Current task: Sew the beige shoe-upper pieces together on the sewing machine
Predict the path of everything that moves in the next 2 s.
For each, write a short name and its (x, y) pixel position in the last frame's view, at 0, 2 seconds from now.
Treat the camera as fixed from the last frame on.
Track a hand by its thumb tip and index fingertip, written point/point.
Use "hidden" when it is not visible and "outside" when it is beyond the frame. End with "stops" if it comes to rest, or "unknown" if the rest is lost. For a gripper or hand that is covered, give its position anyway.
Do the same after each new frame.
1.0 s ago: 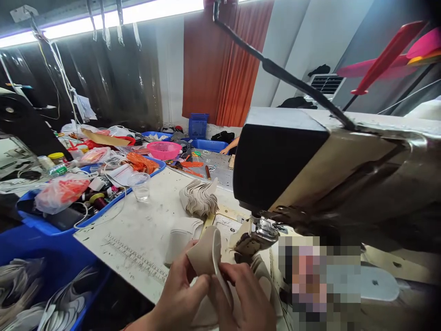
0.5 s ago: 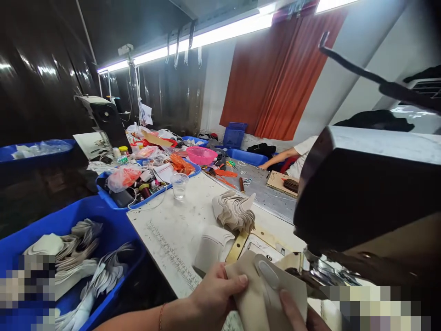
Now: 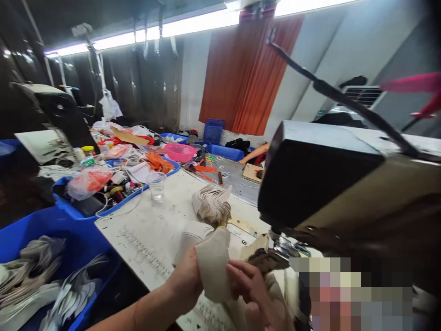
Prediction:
beige shoe-upper piece: (215, 265) (196, 195)
left hand: (222, 251)/(224, 258) (202, 190)/(197, 187)

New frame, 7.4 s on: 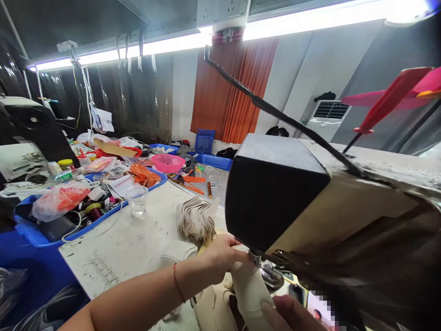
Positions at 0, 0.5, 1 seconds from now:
left hand: (254, 263)/(253, 253) (256, 264)/(256, 252) (254, 278)/(240, 254)

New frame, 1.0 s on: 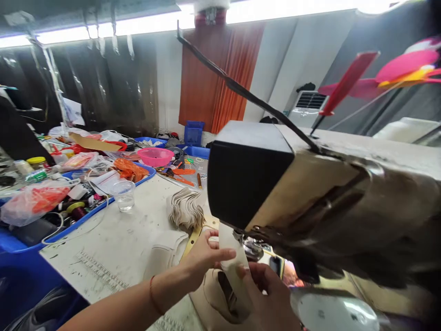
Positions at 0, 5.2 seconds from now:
beige shoe-upper piece: (234, 265) (232, 243)
left hand: (239, 255)/(227, 236) (236, 230)/(233, 226)

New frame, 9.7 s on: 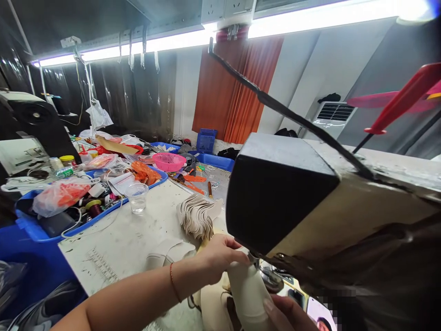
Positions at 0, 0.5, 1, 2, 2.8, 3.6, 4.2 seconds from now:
beige shoe-upper piece: (248, 292) (246, 291) (247, 286) (247, 303) stops
left hand: (249, 264)/(249, 253) (250, 263)/(247, 252) (251, 258)/(247, 246) (257, 299)/(251, 282) (257, 300)/(250, 281) (256, 299)/(252, 280) (255, 298)/(249, 277)

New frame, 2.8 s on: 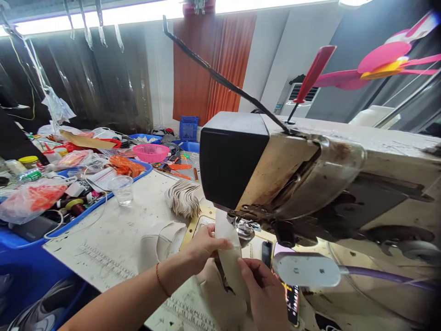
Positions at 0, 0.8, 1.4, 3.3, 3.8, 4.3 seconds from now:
left hand: (235, 246)/(231, 236) (234, 246)/(231, 235) (233, 246)/(229, 234) (230, 232)/(227, 226) (229, 225)/(227, 217) (230, 220)/(227, 216)

